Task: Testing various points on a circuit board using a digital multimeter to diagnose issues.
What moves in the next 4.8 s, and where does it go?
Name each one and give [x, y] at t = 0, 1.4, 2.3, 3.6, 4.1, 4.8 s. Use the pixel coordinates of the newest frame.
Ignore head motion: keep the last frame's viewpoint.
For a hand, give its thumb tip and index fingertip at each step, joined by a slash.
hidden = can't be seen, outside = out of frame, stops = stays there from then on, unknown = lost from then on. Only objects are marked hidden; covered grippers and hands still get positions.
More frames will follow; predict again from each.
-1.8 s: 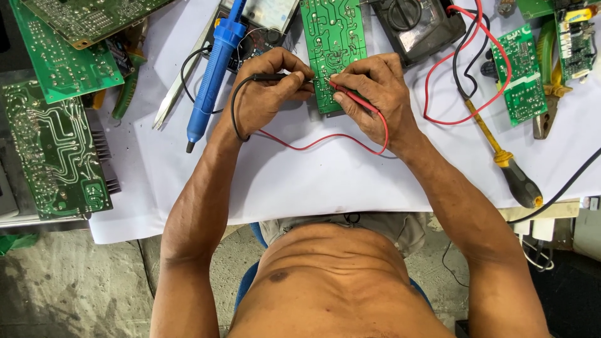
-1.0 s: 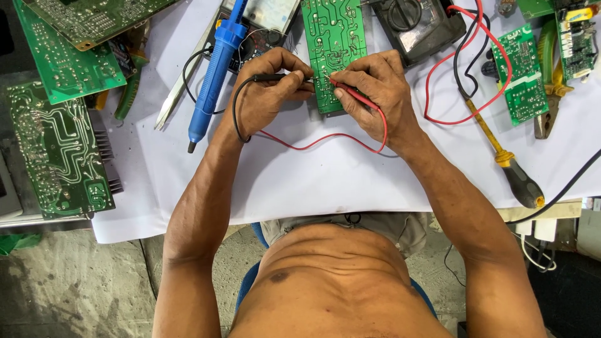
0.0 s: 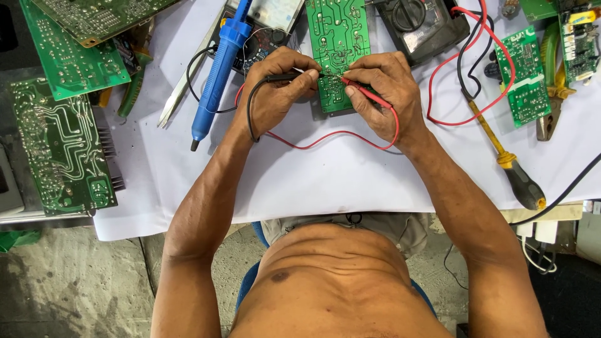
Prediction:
red multimeter probe: [368, 94] [358, 91] [365, 91] [379, 92] [381, 88] [385, 91]
black multimeter probe: [286, 77] [280, 76] [286, 78] [297, 86] [306, 89] [301, 90]
left hand: [315, 73]/[320, 73] [309, 69]/[312, 70] [315, 74]/[316, 67] [324, 81]/[328, 77] [331, 84]/[334, 77] [328, 87]/[333, 84]
right hand: [347, 85]/[346, 76] [340, 86]/[338, 72] [346, 85]/[344, 75] [356, 86]/[355, 77] [360, 82]/[358, 75] [363, 85]/[360, 78]

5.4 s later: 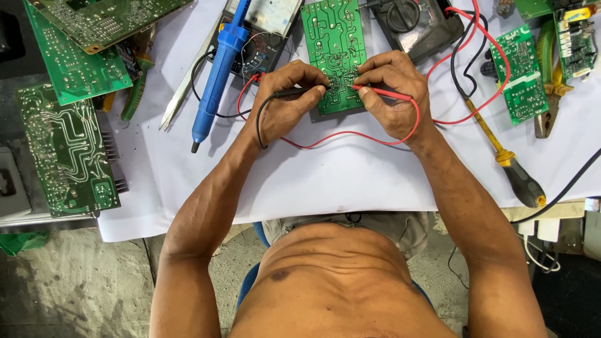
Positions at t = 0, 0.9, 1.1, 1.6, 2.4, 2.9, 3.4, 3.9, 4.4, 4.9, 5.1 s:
red multimeter probe: [382, 92] [377, 87] [369, 84] [368, 87] [371, 65] [363, 72] [364, 69] [365, 63] [367, 63] [373, 62] [373, 64]
black multimeter probe: [295, 91] [291, 83] [296, 86] [297, 84] [295, 71] [294, 73] [295, 71] [295, 70] [297, 71] stops
green rectangular circuit board: [335, 56] [332, 57] [332, 58] [334, 56] [333, 40] [332, 42] stops
left hand: [323, 89]/[327, 86] [316, 75]/[320, 68] [322, 78]/[325, 72] [322, 78]/[325, 71] [316, 60]/[318, 52] [317, 62]/[320, 55] [317, 59]/[319, 51] [319, 56]/[321, 51] [320, 57]/[322, 50] [322, 61]/[324, 52] [324, 63]/[324, 56]
right hand: [360, 88]/[357, 82] [353, 83]/[350, 76] [345, 79]/[345, 70] [349, 80]/[347, 70] [351, 58]/[350, 48] [344, 67]/[344, 51] [345, 60]/[345, 45] [347, 57]/[347, 39] [348, 56]/[350, 38] [357, 54]/[357, 40] [356, 56]/[354, 47]

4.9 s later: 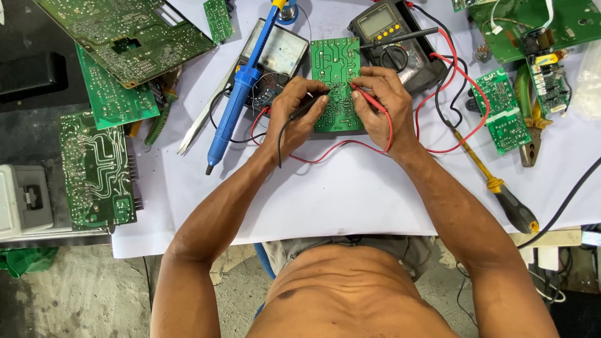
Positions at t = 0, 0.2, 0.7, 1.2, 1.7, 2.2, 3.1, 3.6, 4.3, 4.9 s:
red multimeter probe: [369, 99] [369, 100] [369, 99] [373, 94] [371, 93] [375, 97] [375, 96] [379, 97] [382, 100] [380, 92]
black multimeter probe: [304, 108] [304, 108] [307, 102] [308, 101] [314, 99] [313, 103] [316, 102] [316, 103] [308, 103] [321, 103]
left hand: [325, 98]/[326, 90] [326, 99]/[326, 93] [329, 95]/[330, 86] [330, 94]/[332, 84] [335, 94]/[336, 80] [335, 98]/[336, 84] [338, 101]/[337, 84] [337, 100]/[339, 85] [332, 97]/[335, 89] [342, 101]/[341, 84]
right hand: [355, 92]/[355, 80] [354, 93]/[352, 86] [354, 93]/[354, 82] [359, 88]/[360, 77] [355, 87]/[356, 74] [359, 90]/[358, 83] [358, 91]/[357, 83] [361, 90]/[361, 84] [365, 96]/[360, 94] [363, 85]/[362, 78]

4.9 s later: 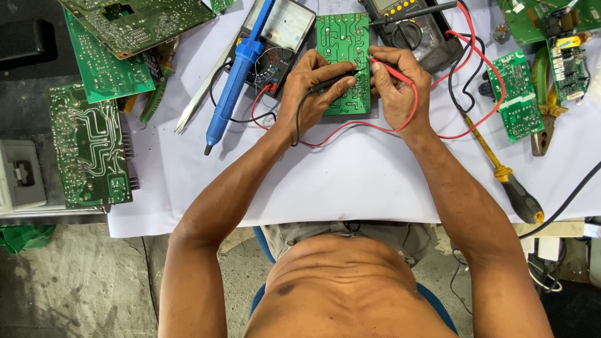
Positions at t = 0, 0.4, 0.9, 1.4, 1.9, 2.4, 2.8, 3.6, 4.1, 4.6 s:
red multimeter probe: [393, 71] [392, 77] [390, 76] [385, 78] [385, 78] [375, 82] [374, 80] [374, 83] [377, 83] [381, 87]
black multimeter probe: [329, 82] [319, 80] [315, 79] [311, 80] [311, 79] [306, 80] [305, 82] [302, 85] stops
left hand: [351, 80]/[351, 62] [345, 76]/[348, 64] [342, 72]/[343, 62] [337, 70]/[339, 66] [337, 71]/[339, 64] [332, 68]/[334, 67] [330, 67]/[331, 69] [328, 72]/[329, 72] [329, 77]/[330, 77] [329, 80]/[330, 80]
right hand: [375, 64]/[373, 56] [372, 69]/[371, 64] [369, 68]/[369, 61] [365, 74]/[364, 64] [367, 71]/[366, 62] [357, 76]/[356, 65] [356, 76]/[356, 63] [355, 78]/[355, 69] [358, 78]/[356, 71] [362, 82]/[357, 77]

